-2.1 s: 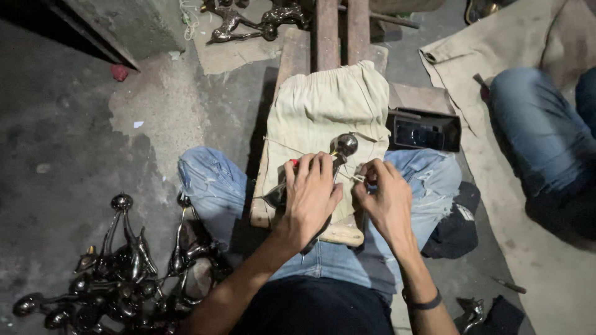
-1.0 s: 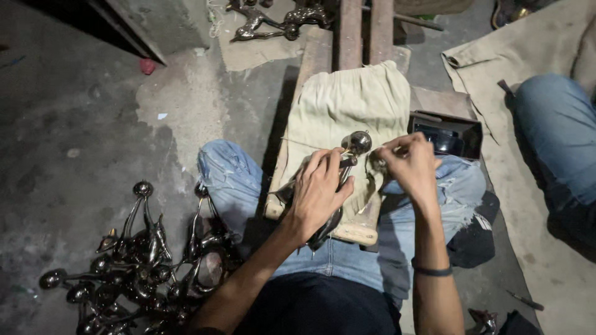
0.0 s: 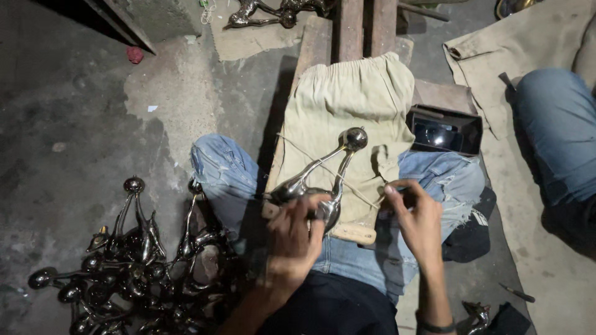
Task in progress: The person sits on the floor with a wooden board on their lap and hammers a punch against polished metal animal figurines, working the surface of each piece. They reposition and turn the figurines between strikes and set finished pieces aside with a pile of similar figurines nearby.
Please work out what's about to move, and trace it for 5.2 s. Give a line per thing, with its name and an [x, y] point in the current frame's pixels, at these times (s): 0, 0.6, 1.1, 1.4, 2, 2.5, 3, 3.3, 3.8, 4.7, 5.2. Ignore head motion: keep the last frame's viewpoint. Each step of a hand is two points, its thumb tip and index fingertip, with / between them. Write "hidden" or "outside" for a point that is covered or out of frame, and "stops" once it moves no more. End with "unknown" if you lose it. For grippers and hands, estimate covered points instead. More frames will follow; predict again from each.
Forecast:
polished metal deer figurine on a ball: [321, 194] [321, 193] [320, 192] [320, 193] [338, 200] [332, 206] stops
metal punch with red tip: hidden hidden [308, 241] [294, 250] [296, 221] [337, 166] [399, 135] [405, 141] [411, 145] [402, 164] [408, 139]
wooden striking stick: hidden hidden hidden hidden hidden hidden [432, 199] [469, 200] [476, 174] [461, 191] [444, 204]
thin white string: [331, 171] [332, 171] [327, 171] [322, 164] [333, 173] [355, 190] [343, 178] stops
left hand: [318, 210]/[318, 201] [315, 235]/[310, 230] [325, 253]/[310, 231] [323, 255]/[306, 229] [323, 223]/[307, 206] [341, 169]/[351, 156] [387, 137]/[410, 119] [397, 144]/[422, 126] [387, 147]/[425, 133] [389, 147]/[421, 157] [387, 136]/[415, 128]
right hand: [386, 189]/[391, 185] [408, 204]/[422, 185] [400, 177]/[418, 162] [349, 185]/[352, 174] [419, 197]/[424, 188] [370, 218]/[379, 197] [429, 204]/[429, 200] [439, 211]/[462, 202] [442, 189]/[477, 171] [442, 193]/[477, 181] [417, 203]/[448, 190]

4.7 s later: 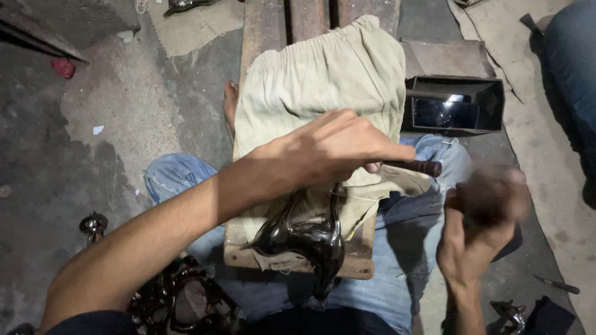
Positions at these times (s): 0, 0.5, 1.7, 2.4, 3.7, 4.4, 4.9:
metal punch with red tip: [400, 165] [404, 132] [396, 135] [395, 135] [390, 150] [384, 125] [395, 133]
wooden striking stick: [486, 195] [463, 205] [478, 144] [523, 141] [550, 165] [493, 174] [529, 156]
left hand: [380, 143]/[424, 154] [374, 132]/[413, 115] [356, 137]/[413, 117] [351, 134]/[399, 128] [358, 135]/[398, 143] [369, 128]/[397, 111] [363, 136]/[398, 120]
right hand: [459, 197]/[508, 181] [426, 206]/[466, 186] [481, 171]/[504, 128] [494, 166]/[544, 109] [502, 177]/[519, 137] [442, 189]/[473, 167] [475, 165]/[508, 138]

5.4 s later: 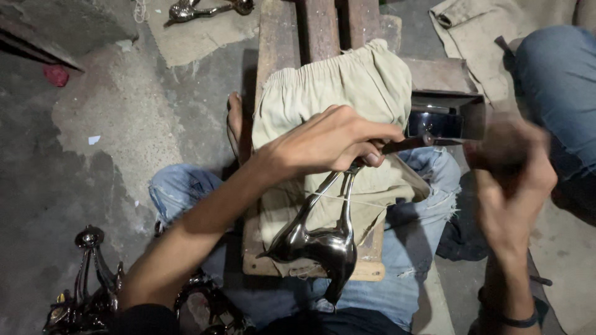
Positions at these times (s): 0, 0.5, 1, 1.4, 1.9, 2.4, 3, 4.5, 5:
metal punch with red tip: [396, 146] [367, 140] [364, 148] [363, 153] [379, 175] [351, 117] [372, 139] [335, 138] [330, 135]
wooden striking stick: [498, 144] [551, 100] [465, 121] [466, 141] [482, 197] [467, 188] [492, 144] [458, 93] [458, 80]
left hand: [371, 149]/[399, 134] [353, 148]/[365, 136] [356, 161]/[355, 152] [357, 147]/[372, 144] [362, 172]/[378, 168] [353, 131]/[357, 122] [349, 139]/[378, 131] [333, 144]/[344, 143] [334, 143]/[341, 136]
right hand: [470, 163]/[498, 123] [490, 141]/[505, 84] [485, 143]/[454, 87] [488, 149]/[499, 106] [466, 183]/[492, 161] [458, 197]/[472, 164] [488, 162]/[500, 117] [469, 103]/[431, 48] [472, 98]/[431, 36]

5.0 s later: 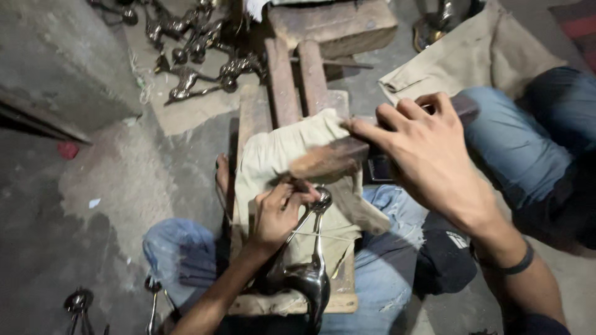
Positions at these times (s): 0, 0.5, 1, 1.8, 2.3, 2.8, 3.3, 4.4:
metal punch with red tip: [298, 185] [258, 194] [222, 250] [259, 210] [328, 167] [332, 169] [340, 169] [349, 170]
wooden striking stick: [377, 140] [395, 178] [409, 219] [389, 211] [389, 208] [404, 144] [406, 124] [426, 143]
left hand: [301, 191]/[306, 186] [274, 198]/[270, 194] [235, 251]/[229, 244] [276, 216]/[267, 203] [337, 181]/[328, 163] [336, 180]/[332, 165] [341, 180]/[334, 166] [340, 184]/[349, 166]
right hand: [392, 151]/[351, 113] [391, 202]/[403, 167] [392, 238]/[406, 220] [378, 230]/[400, 213] [380, 224]/[398, 205] [402, 164]/[408, 140] [410, 164]/[395, 118] [413, 174]/[407, 131]

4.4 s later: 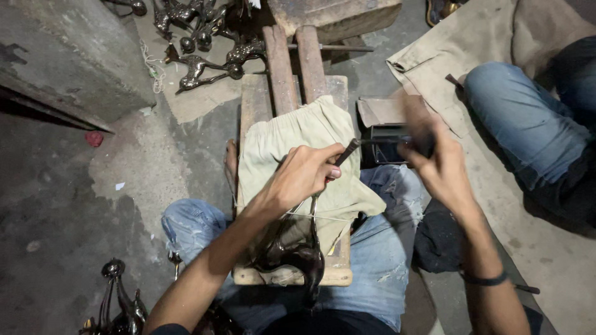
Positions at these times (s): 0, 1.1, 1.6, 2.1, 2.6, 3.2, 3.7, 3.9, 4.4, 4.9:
metal punch with red tip: [343, 156] [348, 157] [341, 155] [327, 155] [316, 167] [303, 156] [304, 155] [311, 152] [331, 151] [337, 153]
wooden striking stick: [419, 128] [436, 151] [421, 124] [387, 131] [368, 126] [374, 128] [364, 84] [362, 87] [409, 115] [415, 124]
left hand: [334, 169]/[343, 152] [339, 169]/[355, 152] [333, 167]/[342, 153] [319, 163]/[327, 148] [312, 171]/[313, 163] [312, 163]/[306, 154] [310, 162]/[307, 152] [317, 162]/[312, 149] [324, 161]/[334, 147] [331, 167]/[343, 153]
right hand: [407, 159]/[401, 116] [404, 165]/[418, 153] [389, 155]/[400, 127] [403, 143]/[388, 105] [392, 140]/[365, 104] [393, 154]/[377, 109] [374, 118]/[356, 82] [372, 114]/[357, 85] [401, 146]/[408, 112] [392, 152]/[401, 125]

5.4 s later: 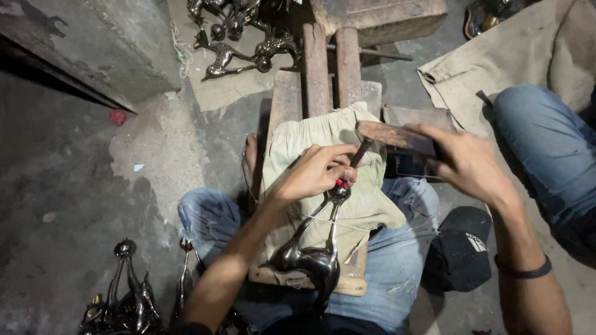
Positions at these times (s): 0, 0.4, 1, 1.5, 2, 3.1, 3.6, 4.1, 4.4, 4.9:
metal punch with red tip: [356, 160] [342, 159] [324, 159] [324, 158] [341, 155] [357, 162] [346, 157] [334, 157] [328, 160] [323, 161]
wooden striking stick: [410, 141] [396, 131] [382, 111] [369, 120] [392, 117] [403, 144] [396, 130] [379, 93] [362, 103] [359, 105]
left hand: [345, 168]/[360, 156] [336, 170]/[341, 167] [334, 166]/[331, 163] [336, 165]/[329, 161] [343, 166]/[343, 151] [351, 172]/[358, 165] [344, 167]/[348, 158] [336, 167]/[338, 161] [336, 167]/[335, 168] [333, 169]/[330, 168]
right hand: [431, 160]/[418, 123] [418, 138]/[399, 104] [396, 140]/[378, 94] [390, 125]/[362, 90] [415, 130]/[391, 93] [423, 164]/[413, 120] [402, 145]/[394, 108] [384, 124]/[380, 79] [381, 122]/[362, 87] [382, 119]/[357, 88]

